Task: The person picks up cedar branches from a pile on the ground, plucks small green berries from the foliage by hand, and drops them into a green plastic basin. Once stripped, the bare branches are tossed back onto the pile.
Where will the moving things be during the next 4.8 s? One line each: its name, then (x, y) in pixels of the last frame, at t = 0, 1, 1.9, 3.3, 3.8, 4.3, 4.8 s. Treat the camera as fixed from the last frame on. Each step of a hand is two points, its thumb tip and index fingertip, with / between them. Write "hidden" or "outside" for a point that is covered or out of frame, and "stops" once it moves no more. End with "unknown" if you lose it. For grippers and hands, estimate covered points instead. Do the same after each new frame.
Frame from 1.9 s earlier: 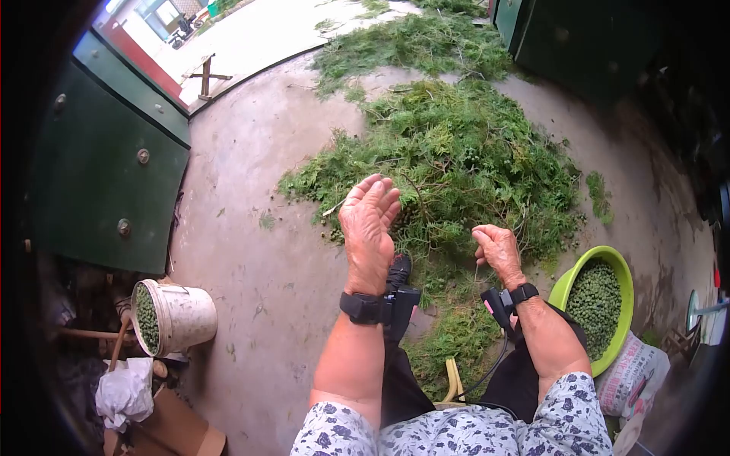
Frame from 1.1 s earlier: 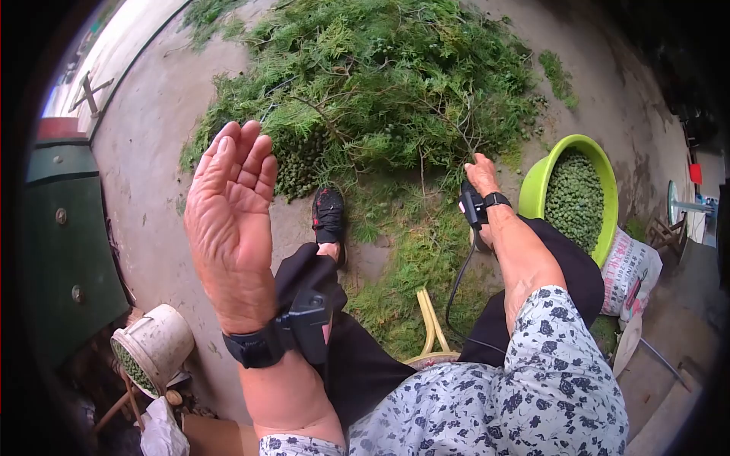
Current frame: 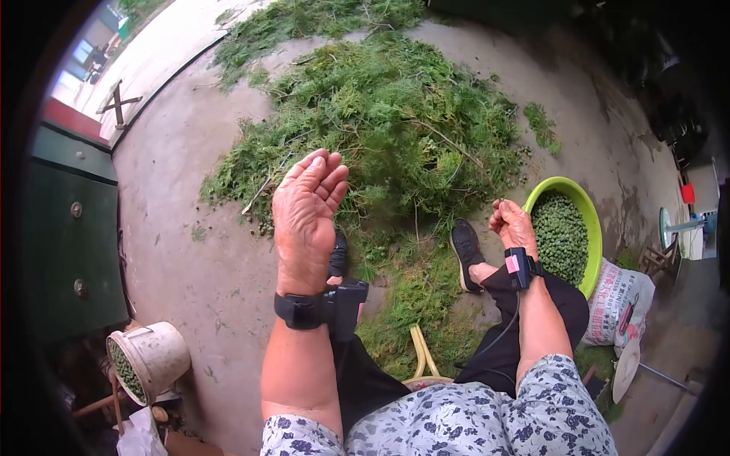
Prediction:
forked cedar branch with green foliage: (416, 146) (355, 131) (403, 158) (424, 186) (437, 183) (380, 182) (341, 193)
left hand: (315, 159)/(320, 152) (298, 142)/(294, 132) (415, 172)/(413, 165) (430, 193)/(429, 183) (440, 178)/(439, 191) (308, 144)/(331, 147) (234, 161)/(248, 159)
right hand: (502, 201)/(494, 203) (480, 242)/(470, 249) (430, 181)/(431, 156) (476, 151)/(450, 149) (490, 162)/(485, 151) (590, 198)/(597, 196) (443, 266)/(430, 258)

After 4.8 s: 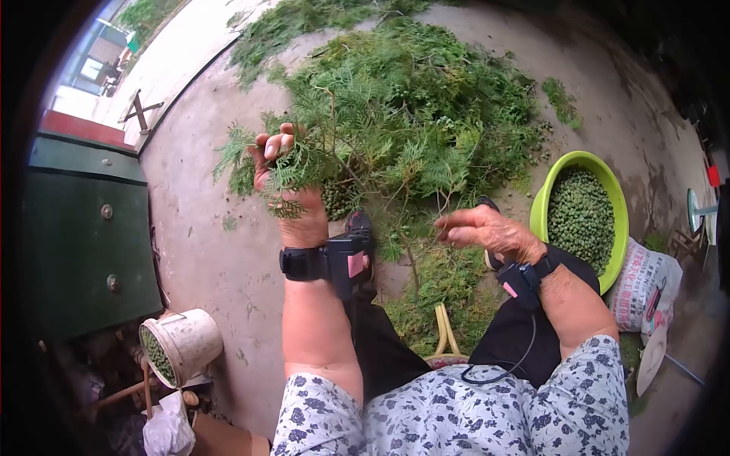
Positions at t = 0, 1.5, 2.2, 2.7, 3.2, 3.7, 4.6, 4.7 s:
forked cedar branch with green foliage: (348, 169) (350, 149) hidden hidden hidden hidden hidden hidden
cedar branch with long grey stem: hidden hidden hidden hidden (427, 160) (427, 160) (376, 130) (385, 127)
left hand: (249, 148)/(261, 145) (219, 171)/(230, 172) (248, 154)/(254, 149) (256, 154)/(263, 148) (255, 149)/(265, 146) (279, 147)/(292, 138) (303, 153)/(311, 148) (336, 165)/(344, 166)
right hand: (451, 236)/(440, 229) (509, 170)/(510, 176) (459, 95)/(461, 85) (441, 168)/(435, 169) (468, 208)/(465, 210) (420, 229)/(416, 227) (402, 206)/(402, 210) (410, 207)/(409, 210)

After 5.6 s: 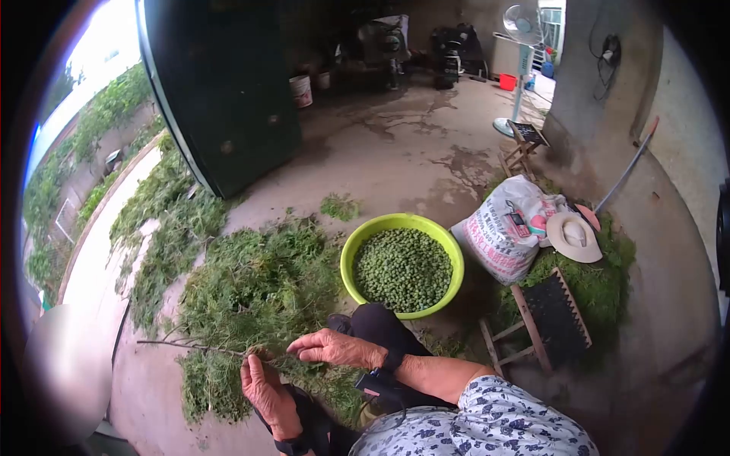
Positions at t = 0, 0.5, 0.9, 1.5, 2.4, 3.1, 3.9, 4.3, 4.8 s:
cedar branch with long grey stem: (245, 351) (291, 378) (279, 397) (285, 404) (288, 400) (287, 401) stops
left hand: (251, 357)/(255, 353) (255, 390)/(255, 375) (278, 404)/(269, 396) (294, 403)/(283, 405) (293, 400)/(284, 404) (271, 401)/(268, 402) (270, 399)/(268, 401) (272, 397)/(269, 398) (276, 397)/(271, 400)
right hand: (301, 359)/(292, 352) (299, 372)/(289, 371) (303, 370)/(296, 368) (305, 379)/(300, 378) (304, 363)/(306, 365) (303, 380)/(301, 383) (295, 396)/(295, 397) (300, 383)/(297, 381) (289, 392)/(296, 395)

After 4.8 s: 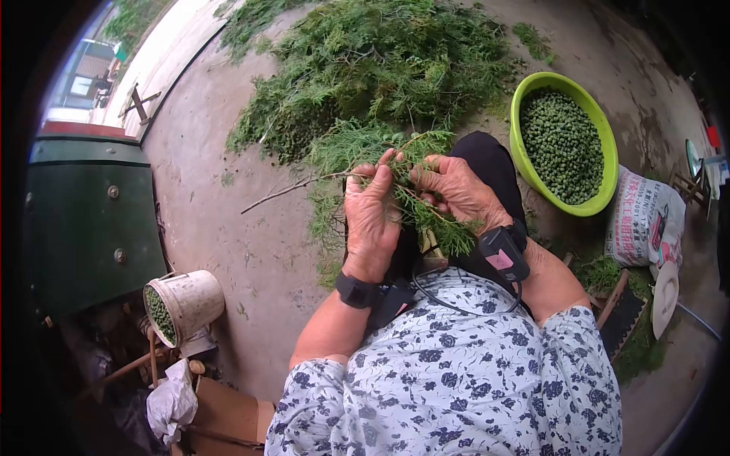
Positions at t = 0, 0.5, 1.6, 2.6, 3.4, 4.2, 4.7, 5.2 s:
cedar branch with long grey stem: (372, 177) (372, 177) (384, 174) (376, 178) (365, 196) (368, 192) (371, 185) (376, 189)
left hand: (384, 168)/(371, 167) (383, 168)/(373, 170) (376, 167)/(368, 171) (378, 201)/(368, 196) (369, 200)/(375, 203) (401, 191)/(403, 191) (400, 192)/(396, 190) (405, 193)/(396, 185)
right hand: (410, 173)/(411, 181) (408, 179)/(411, 179) (452, 167)/(451, 166) (628, 155)/(631, 150) (413, 184)/(409, 182) (418, 203)/(415, 191) (446, 166)/(438, 159) (428, 200)/(424, 199)

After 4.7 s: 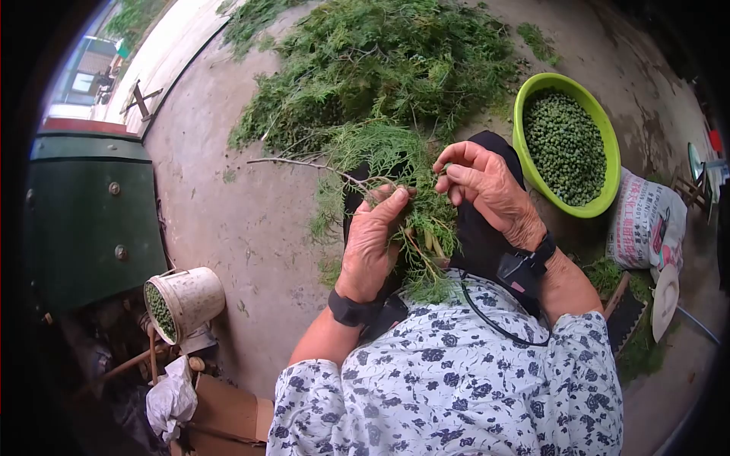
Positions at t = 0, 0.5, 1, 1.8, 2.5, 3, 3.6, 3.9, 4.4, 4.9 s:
left hand: (404, 192)/(400, 189) (409, 193)/(400, 185) (396, 188)/(395, 185) (400, 187)/(395, 184) (409, 188)/(399, 180) (404, 200)/(394, 190) (403, 240)/(389, 214) (387, 254)/(380, 229) (336, 211)/(319, 177) (399, 172)/(391, 134)
right hand: (450, 166)/(442, 159) (432, 200)/(428, 199) (451, 201)/(448, 201) (434, 217)/(431, 206) (419, 199)/(423, 190) (521, 142)/(518, 131) (516, 114)/(509, 94) (436, 150)/(416, 138) (417, 175)/(401, 158) (425, 164)/(418, 152)

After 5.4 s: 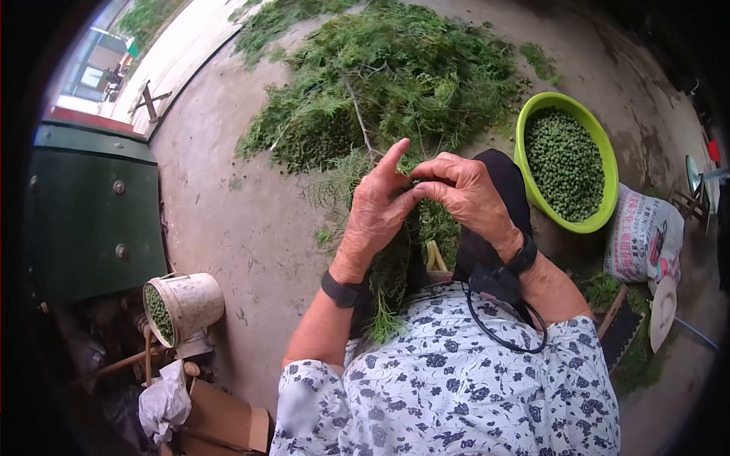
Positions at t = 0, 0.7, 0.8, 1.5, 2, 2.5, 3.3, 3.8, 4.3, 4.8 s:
cedar branch with long grey stem: (380, 192) (384, 193) (386, 194) (381, 199) (361, 204) (388, 181) (363, 161) (384, 161) (371, 172) (374, 170)
left hand: (420, 193)/(405, 144) (359, 170)/(348, 148) (358, 170)/(348, 148) (388, 185)/(354, 163) (344, 188)/(337, 165) (371, 177)/(354, 140) (307, 180)/(327, 154) (365, 176)/(359, 175) (314, 163)/(351, 174) (308, 176)/(350, 208)
right hand: (422, 189)/(417, 175) (600, 146)/(610, 138) (594, 142)/(600, 137) (407, 249)/(392, 243) (425, 211)/(418, 205) (402, 193)/(389, 179) (431, 175)/(423, 156) (441, 189)/(431, 160) (422, 195)/(423, 160) (436, 184)/(424, 161)

